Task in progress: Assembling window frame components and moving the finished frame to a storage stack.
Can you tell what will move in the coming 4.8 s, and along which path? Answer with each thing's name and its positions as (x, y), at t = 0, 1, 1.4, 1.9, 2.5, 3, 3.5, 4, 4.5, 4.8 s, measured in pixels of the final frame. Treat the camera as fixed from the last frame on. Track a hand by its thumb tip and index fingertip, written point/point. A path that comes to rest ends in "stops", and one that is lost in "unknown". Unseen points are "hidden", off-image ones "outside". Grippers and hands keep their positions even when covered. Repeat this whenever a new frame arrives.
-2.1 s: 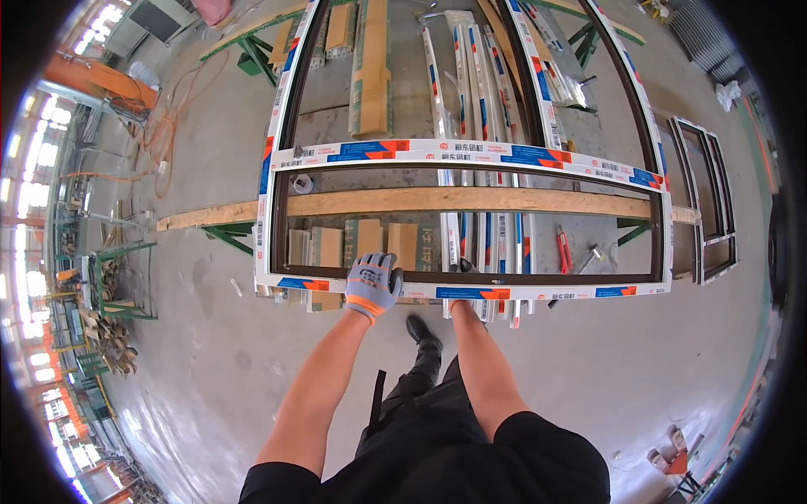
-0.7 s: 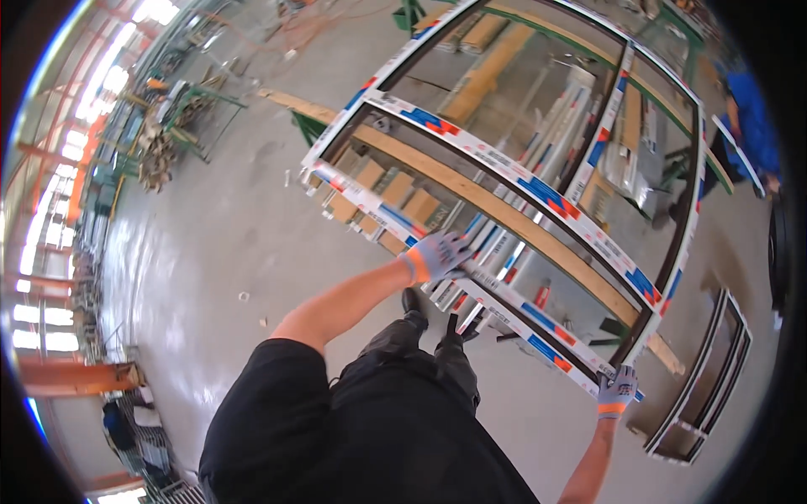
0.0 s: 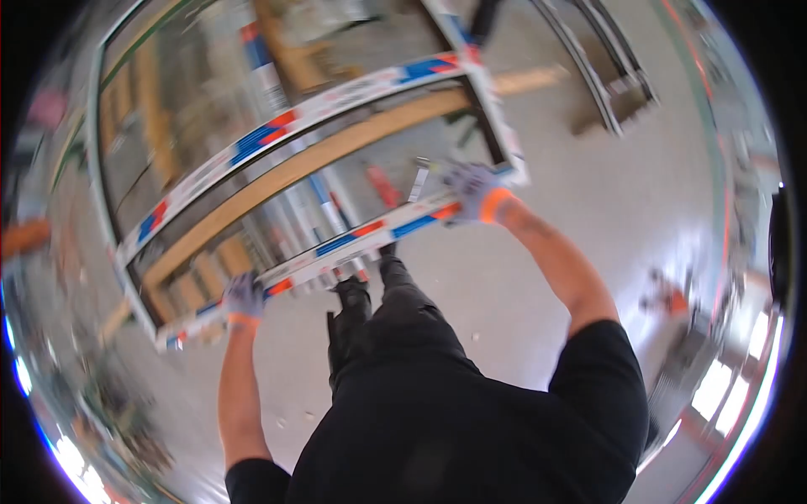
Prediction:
long white glazing bead with printed film: (343, 242) (370, 229) (374, 236) (369, 227) (327, 250) (277, 247) (263, 256) (254, 265) (254, 262) (254, 270)
left hand: (263, 285)/(258, 277) (329, 262)/(314, 233) (334, 273)/(314, 248) (333, 258)/(310, 231) (312, 284)/(305, 271) (185, 342)/(168, 325) (171, 350)/(159, 333) (146, 319)/(141, 309) (156, 333)/(154, 327) (157, 337)/(155, 332)
right hand: (454, 222)/(452, 182) (499, 206)/(500, 161) (501, 217)/(502, 179) (499, 201)/(499, 163) (416, 265)/(410, 230) (262, 318)/(257, 296) (228, 332)/(217, 309) (189, 329)/(180, 305) (187, 329)/(178, 312) (174, 339)/(167, 321)

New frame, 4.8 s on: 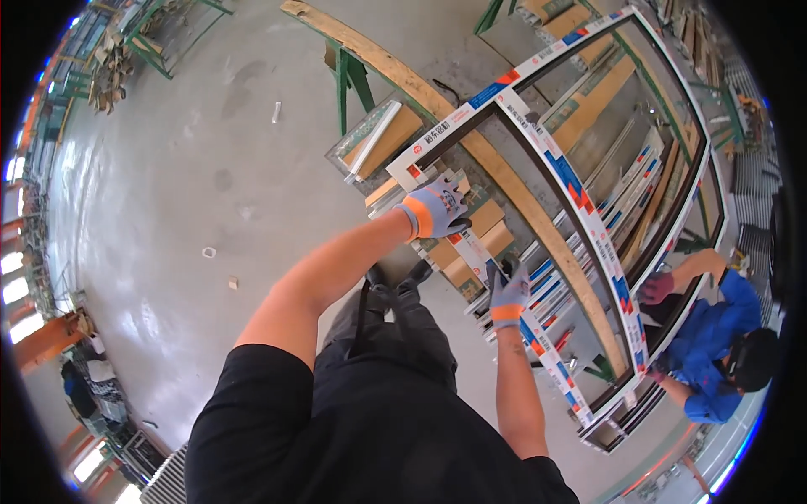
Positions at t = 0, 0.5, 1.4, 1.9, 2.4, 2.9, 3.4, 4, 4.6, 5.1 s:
long white glazing bead with printed film: (503, 285) (504, 280) (494, 269) (496, 275) (508, 289) stops
short white glazing bead: hidden hidden hidden hidden hidden hidden (386, 196) (485, 141) (460, 102) (457, 102)
left hand: (464, 227)/(455, 210) (443, 206)/(441, 197) (427, 196)/(438, 187) (434, 203)/(445, 187) (378, 178)/(380, 164) (397, 187)/(397, 181) (386, 216)/(375, 203) (441, 160)/(448, 141) (453, 84)/(454, 87) (452, 81)/(454, 83)
right hand: (486, 270)/(510, 257) (397, 134)/(410, 152) (449, 240)/(481, 226) (461, 238)/(491, 234) (458, 239)/(492, 232) (470, 241)/(497, 236) (476, 252)/(503, 245) (471, 142)/(471, 147) (468, 90)/(469, 102) (465, 89)/(469, 102)

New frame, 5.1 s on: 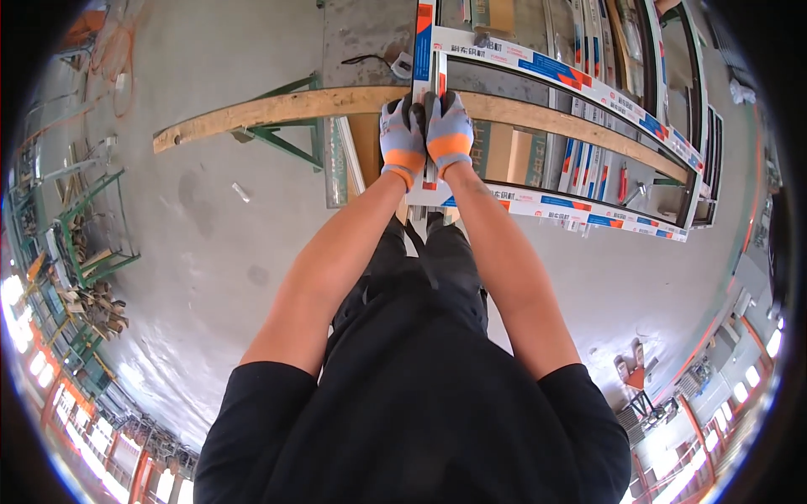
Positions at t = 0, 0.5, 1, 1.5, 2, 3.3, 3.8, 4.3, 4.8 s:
short white glazing bead: (436, 118) (439, 127) (510, 204) (445, 211) (444, 217) (400, 146) (398, 136) (414, 85) (430, 79)
short white glazing bead: (351, 154) (359, 160) (328, 172) (452, 147) (447, 137) (438, 116) (434, 114) (433, 122) (433, 125)
left hand: (416, 105)/(414, 99) (340, 180)/(324, 177) (339, 214)/(326, 205) (428, 212)/(438, 186) (439, 182)/(444, 174) (406, 137)/(403, 135) (409, 136)/(395, 123) (460, 93)/(413, 51) (464, 85)/(425, 45)
right hand: (431, 98)/(441, 101) (434, 105)/(440, 111) (504, 207)/(520, 202) (435, 210)/(459, 191) (453, 185)/(463, 165) (459, 113)/(469, 117) (435, 101)/(436, 105) (438, 116)/(433, 115) (440, 142)/(440, 141)

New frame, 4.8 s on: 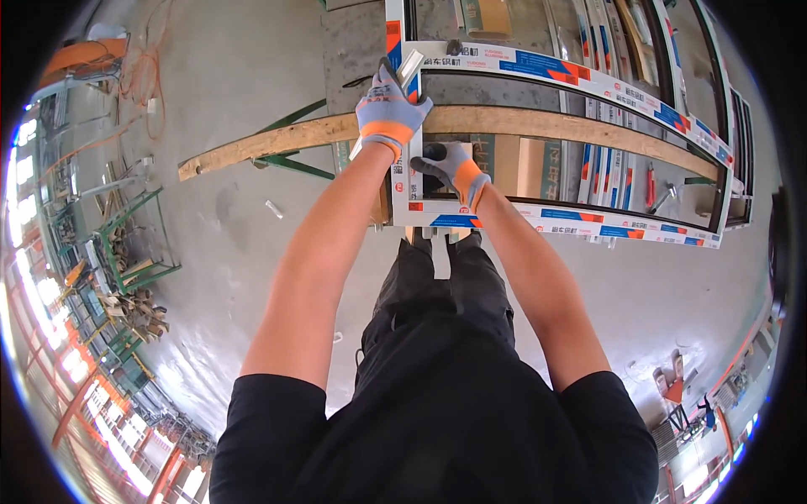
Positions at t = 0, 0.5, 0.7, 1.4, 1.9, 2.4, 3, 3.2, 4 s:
short white glazing bead: (390, 98) (396, 87) (415, 90) (625, 366) (705, 317) (735, 239) (729, 212) (730, 202) (728, 201)
left hand: (425, 99)/(380, 65) (433, 98)/(392, 71) (454, 111)/(422, 86) (617, 370)/(620, 361) (704, 319)/(707, 311) (734, 252)/(735, 245) (733, 216)/(730, 211) (734, 212)/(730, 205) (732, 203)/(729, 194)
right hand: (409, 161)/(413, 159) (413, 186)/(436, 171) (511, 290)/(529, 273) (626, 392)/(635, 382) (697, 335)/(691, 333) (729, 279)/(728, 275) (735, 217)/(730, 215) (735, 212)/(730, 208) (734, 209)/(729, 205)

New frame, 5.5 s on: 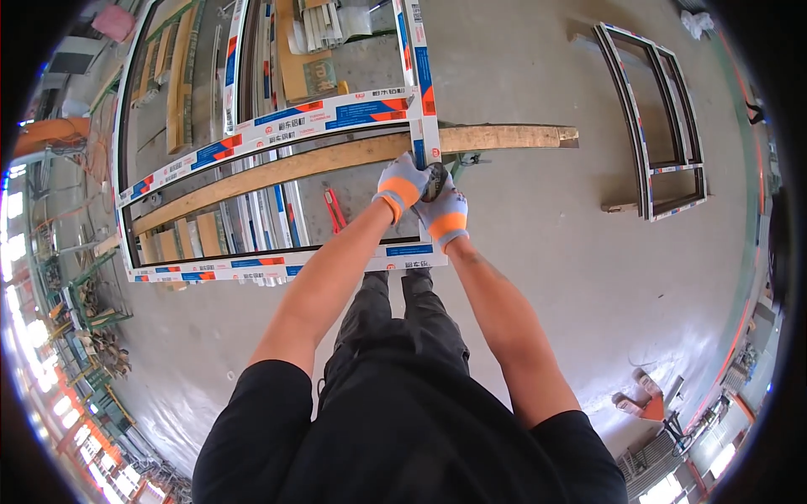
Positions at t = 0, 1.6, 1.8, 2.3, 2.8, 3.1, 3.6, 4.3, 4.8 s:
medium white glazing bead with printed film: hidden (164, 5) (164, 5) (164, 5) (152, 22) (167, 40) (172, 50) (194, 47) (210, 56)
left hand: (432, 167)/(411, 162) (396, 52)/(385, 57) (400, 53)/(390, 59) (405, 48)/(393, 54) (218, 87)/(195, 70) (217, 77)/(199, 73) (218, 75)/(197, 72) (219, 67)/(197, 61) (223, 67)/(205, 62)
right hand: (407, 192)/(436, 171) (394, 173)/(422, 159) (395, 175)/(420, 159) (401, 182)/(421, 163) (379, 185)/(403, 161) (234, 106)/(237, 77) (206, 92)/(212, 96) (217, 102)/(233, 98) (240, 93)/(260, 92)

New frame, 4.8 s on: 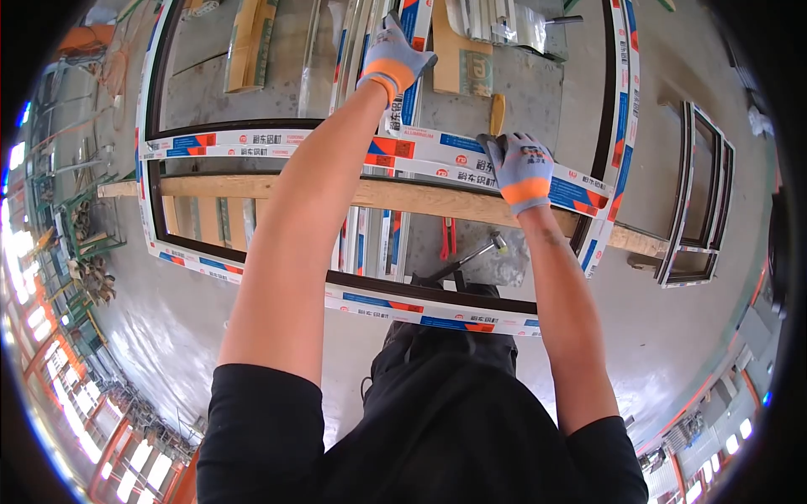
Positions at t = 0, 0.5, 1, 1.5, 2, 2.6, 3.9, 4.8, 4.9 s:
medium white glazing bead with printed film: (420, 28) outside stops
left hand: (431, 56)/(389, 24) (405, 152)/(399, 106) (367, 136)/(370, 119) (410, 139)/(408, 123) (421, 204)/(410, 168) (311, 314)/(306, 313) stops
right hand: (482, 138)/(501, 148) (489, 149)/(506, 162) (485, 149)/(500, 161) (625, 245)/(633, 247) (632, 254)/(635, 256) (618, 282)/(619, 283) (622, 286)/(621, 288) stops

